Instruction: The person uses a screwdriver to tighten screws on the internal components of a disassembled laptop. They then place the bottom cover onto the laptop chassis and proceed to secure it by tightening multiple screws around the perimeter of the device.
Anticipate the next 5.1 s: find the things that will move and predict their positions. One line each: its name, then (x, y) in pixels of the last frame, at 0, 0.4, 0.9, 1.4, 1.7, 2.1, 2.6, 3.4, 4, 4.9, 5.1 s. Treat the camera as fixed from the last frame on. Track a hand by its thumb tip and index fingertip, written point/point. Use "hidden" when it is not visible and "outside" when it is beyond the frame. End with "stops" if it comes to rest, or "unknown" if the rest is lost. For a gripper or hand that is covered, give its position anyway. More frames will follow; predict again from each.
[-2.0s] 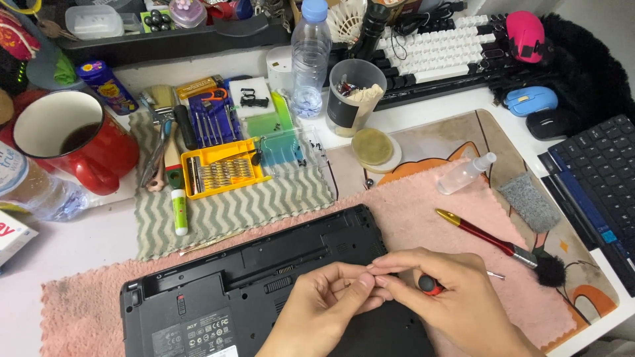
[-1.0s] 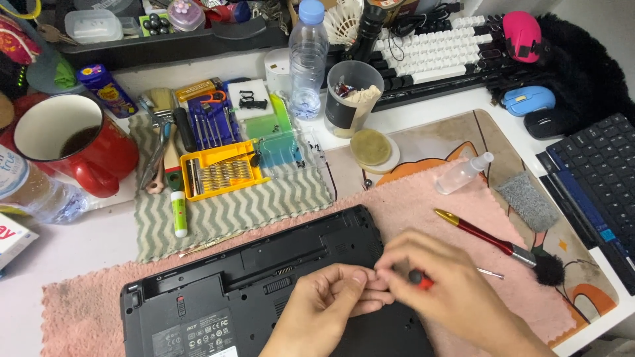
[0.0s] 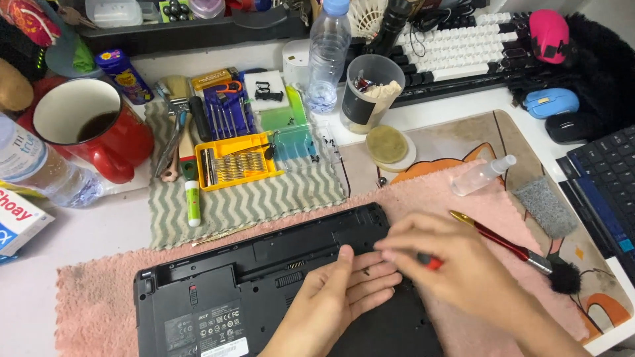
red-handled screwdriver: (429, 261) (410, 290) (435, 250) (425, 268) (418, 280) (420, 286) (421, 262) (425, 225) (402, 180) stops
left hand: (349, 243)/(387, 256) (356, 264)/(386, 259) (381, 278)/(391, 277) (385, 285)/(365, 279) (376, 285)/(357, 278) (381, 280)/(364, 292) (375, 282)/(348, 253) (371, 260)/(339, 224) (373, 271)/(340, 227) (373, 274)/(339, 221) (375, 274)/(346, 201)
right hand: (391, 262)/(373, 248) (379, 281)/(370, 276) (407, 243)/(408, 243) (386, 225)/(385, 219) (370, 288)/(367, 283) (373, 297)/(373, 301) (390, 257)/(392, 261) (403, 242)/(392, 215) (399, 190)/(393, 174) stops

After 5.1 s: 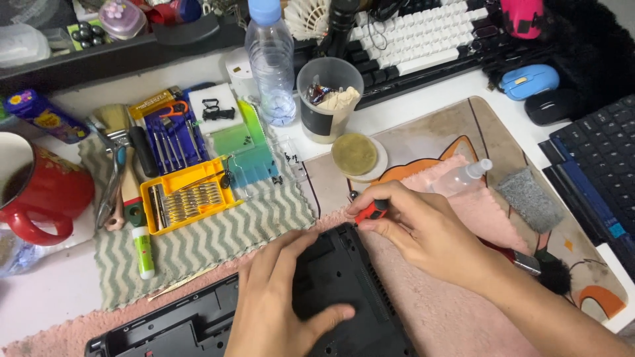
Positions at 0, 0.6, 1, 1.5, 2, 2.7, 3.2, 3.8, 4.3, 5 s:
red-handled screwdriver: (370, 211) (368, 217) (367, 218) (365, 223) (355, 233) (366, 224) (358, 226) (359, 227) (356, 235) (358, 229)
left hand: (351, 311)/(312, 234) (373, 267)/(366, 207) (375, 270)/(364, 212) (374, 279)/(362, 207) (373, 236)/(363, 225) (363, 228)/(367, 216) (370, 248)/(364, 232) (363, 237)/(351, 240) (368, 232)/(361, 236) (350, 225)/(364, 217)
right hand: (365, 224)/(355, 206) (364, 229)/(354, 216) (359, 231)/(351, 210) (352, 238)/(361, 219) (382, 249)/(361, 225) (356, 213)/(403, 207) (363, 238)/(385, 239) (346, 261)/(369, 204) (387, 228)/(365, 237) (353, 237)/(379, 219)

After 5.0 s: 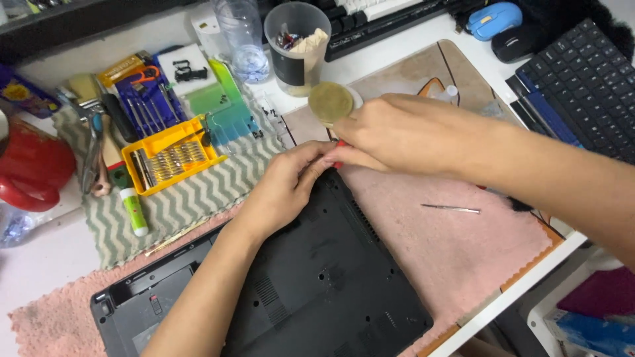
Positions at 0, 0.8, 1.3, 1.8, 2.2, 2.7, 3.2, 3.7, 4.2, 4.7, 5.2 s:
red-handled screwdriver: (339, 154) (334, 166) (336, 170) (338, 174) (341, 177) (338, 164) (346, 158) (340, 173) (348, 164) (345, 169) (363, 123)
left hand: (332, 154)/(345, 148) (324, 155)/(337, 148) (329, 183)/(348, 156) (358, 188)/(349, 140) (357, 187)/(341, 132) (353, 188)/(342, 127) (351, 187)/(345, 127) (358, 188)/(343, 124) (352, 191)/(337, 128) (353, 189)/(340, 126) (290, 168)/(299, 132)
right hand: (335, 160)/(358, 145) (347, 167)/(339, 171) (318, 182)/(359, 165) (354, 181)/(362, 172) (336, 182)/(358, 173) (343, 177)/(366, 158) (323, 172)/(368, 162) (323, 176)/(372, 164) (343, 191)/(354, 158) (367, 177)/(332, 169) (348, 143)/(362, 132)

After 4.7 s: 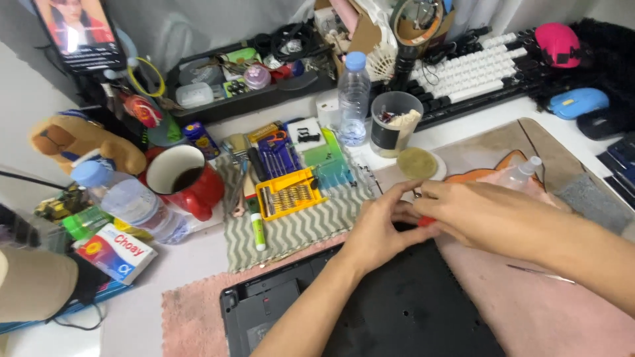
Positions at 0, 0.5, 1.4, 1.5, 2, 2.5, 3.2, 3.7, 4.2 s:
red-handled screwdriver: (426, 220) (449, 180) (341, 214) stops
thin silver precision screwdriver: (270, 164) (270, 164) (270, 164) (270, 164) (271, 163) (275, 137) (429, 222) hidden hidden
left hand: (439, 231)/(427, 181) (388, 208)/(397, 182) (219, 239)/(222, 235) (219, 239)/(222, 236) (215, 238)/(219, 235) (217, 244)/(221, 239) (415, 247)/(407, 219) (432, 255)/(422, 224) (435, 264)/(419, 212)
right hand: (448, 227)/(416, 217) (439, 192)/(450, 185) (273, 162)/(279, 160) (274, 155)/(277, 157) (266, 160)/(272, 159) (274, 146)/(282, 159) (438, 227)/(439, 222) (430, 218)/(428, 232) (410, 234)/(432, 223)

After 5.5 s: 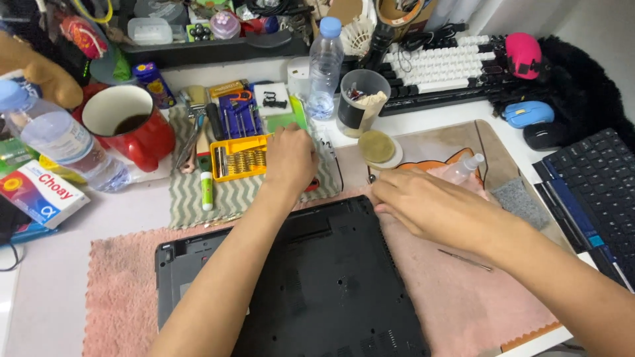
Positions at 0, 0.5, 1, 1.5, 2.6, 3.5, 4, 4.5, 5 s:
thin silver precision screwdriver: hidden hidden hidden hidden (474, 310) (436, 303) hidden hidden hidden
left hand: (307, 157)/(306, 155) (307, 149)/(306, 140) (324, 163)/(305, 140) (310, 135)/(305, 135) (395, 288)/(399, 287) (420, 308)/(423, 300) (414, 301)/(414, 293) (392, 302)/(400, 305) (301, 192)/(306, 180)
right hand: (382, 212)/(379, 204) (371, 221)/(364, 225) (350, 230)/(368, 223) (353, 230)/(365, 222) (479, 321)/(471, 308) (494, 312)/(455, 315) (458, 305)/(442, 318) (429, 300)/(428, 309) (428, 292)/(430, 299)

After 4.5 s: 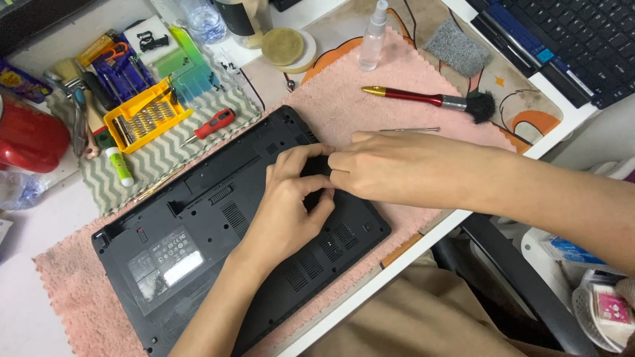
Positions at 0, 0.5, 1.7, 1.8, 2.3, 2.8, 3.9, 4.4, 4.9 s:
thin silver precision screwdriver: hidden hidden hidden hidden (362, 157) (312, 185) hidden hidden hidden
left hand: (330, 196)/(339, 196) (203, 125)/(201, 109) (209, 77)/(193, 60) (210, 77)/(193, 66) (223, 144)/(237, 140) (288, 206)/(296, 203) unknown
right hand: (369, 180)/(370, 189) (363, 173)/(366, 179) (370, 173)/(365, 187) (367, 175)/(364, 189) (376, 156)/(370, 159) (312, 192)/(315, 192) (314, 147)/(300, 150) (278, 163)/(294, 180) (272, 195)/(299, 193)

